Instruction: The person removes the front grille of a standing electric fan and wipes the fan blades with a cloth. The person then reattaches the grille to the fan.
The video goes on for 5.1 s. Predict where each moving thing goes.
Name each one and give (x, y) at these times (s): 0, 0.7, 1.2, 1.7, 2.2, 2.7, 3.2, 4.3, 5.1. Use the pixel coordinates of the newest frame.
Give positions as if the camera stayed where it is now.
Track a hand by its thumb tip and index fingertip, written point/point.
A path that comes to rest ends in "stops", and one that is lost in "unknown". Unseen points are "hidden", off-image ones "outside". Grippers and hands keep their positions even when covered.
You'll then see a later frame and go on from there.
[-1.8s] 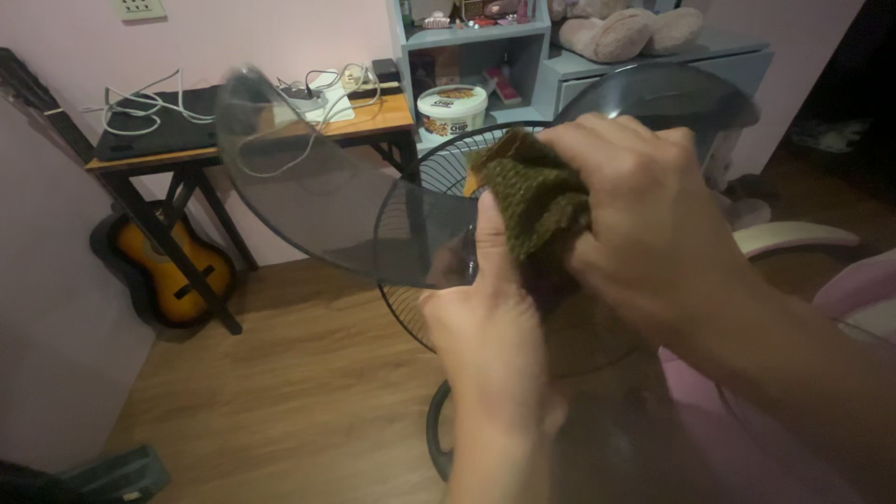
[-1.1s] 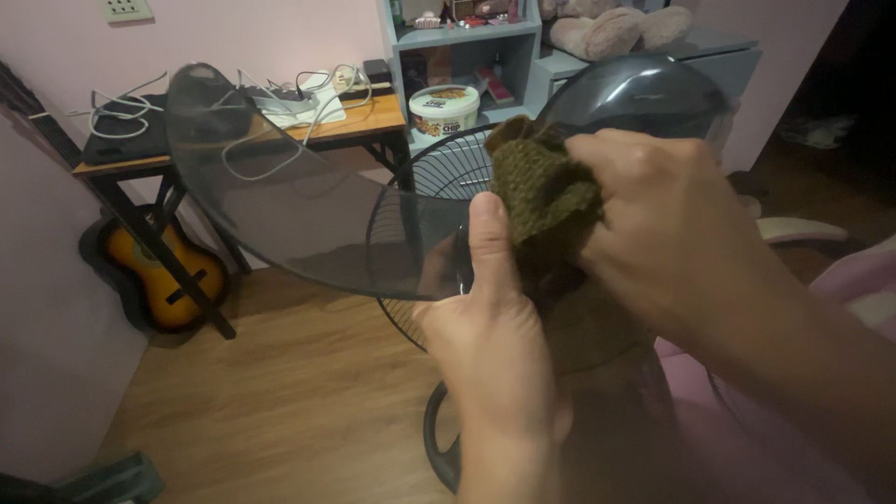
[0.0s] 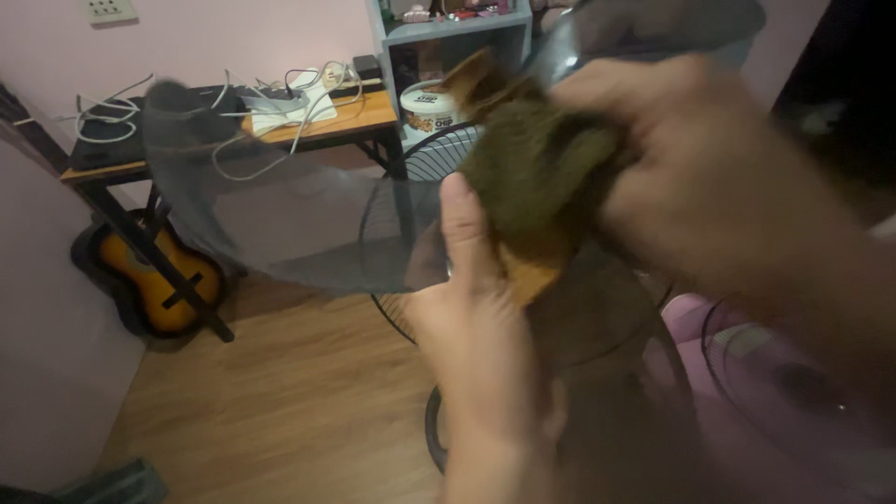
translucent grey three-blade fan propeller: (507, 231) (496, 254) (498, 249) (491, 256) (479, 240) (486, 161) (499, 185) (564, 294) (577, 319)
olive green and orange cloth: (535, 175) (515, 213) (530, 214) (505, 216) (515, 225) (596, 205) (624, 173) (583, 194) (620, 180)
left hand: (446, 192)/(490, 171) (438, 203)/(486, 189) (444, 196)/(485, 184) (438, 211)/(472, 196) (395, 192)/(435, 183) (419, 173)/(502, 226) (463, 117)/(440, 154) (531, 202)/(495, 243) (569, 255)/(518, 279)
right hand: (599, 190)/(574, 161) (555, 211)/(551, 180) (592, 235)/(583, 221) (518, 214)/(504, 170) (576, 262)/(541, 249) (623, 224)/(566, 189) (651, 185)/(597, 145) (573, 193)/(548, 196) (658, 273)/(622, 245)

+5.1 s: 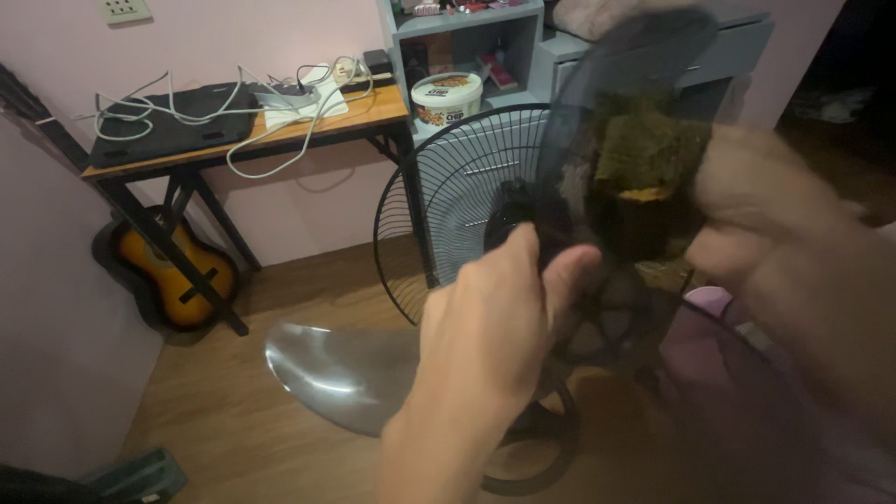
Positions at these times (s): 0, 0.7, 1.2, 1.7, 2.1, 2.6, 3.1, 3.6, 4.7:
translucent grey three-blade fan propeller: (595, 315) (589, 376) (588, 381) (540, 342) (520, 284) (525, 248) (528, 261) (535, 271) (497, 273)
olive green and orange cloth: (644, 171) (688, 200) (719, 201) (608, 157) (571, 251) (596, 201) (593, 221) (616, 254) (622, 192)
left hand: (589, 248)/(534, 272) (602, 325)/(549, 345) (603, 339)/(542, 338) (568, 307)/(509, 300) (531, 270)/(517, 243) (495, 243)/(421, 238) (531, 236)/(518, 254) (542, 241)/(529, 264) (495, 246)/(480, 246)
right hand: (684, 268)/(645, 239) (707, 298)/(674, 271) (676, 283)/(645, 236) (587, 211)/(564, 132) (584, 230)/(541, 212) (633, 195)/(576, 163) (644, 224)/(568, 150) (620, 217)/(538, 190) (653, 161)/(620, 154)

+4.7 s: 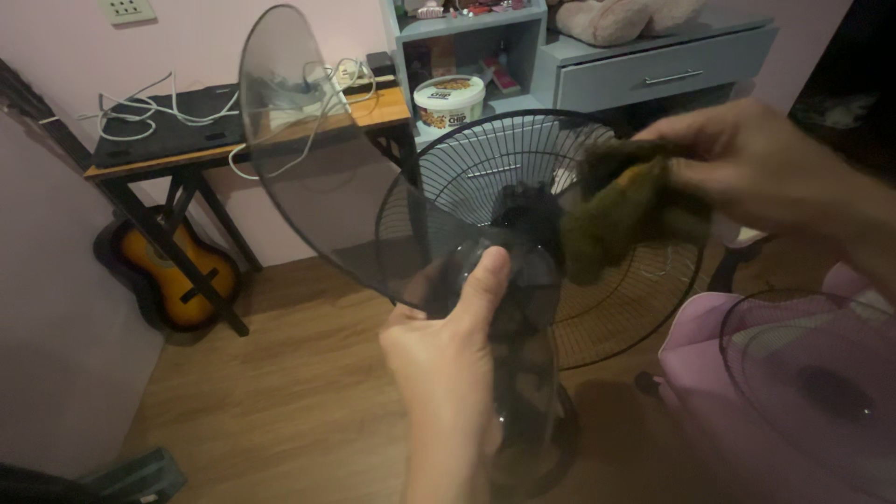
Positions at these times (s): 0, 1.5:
olive green and orange cloth: (623, 203) (661, 176)
left hand: (499, 257)/(484, 256) (470, 261)/(467, 274)
right hand: (653, 173)/(621, 166) (717, 177)/(703, 130)

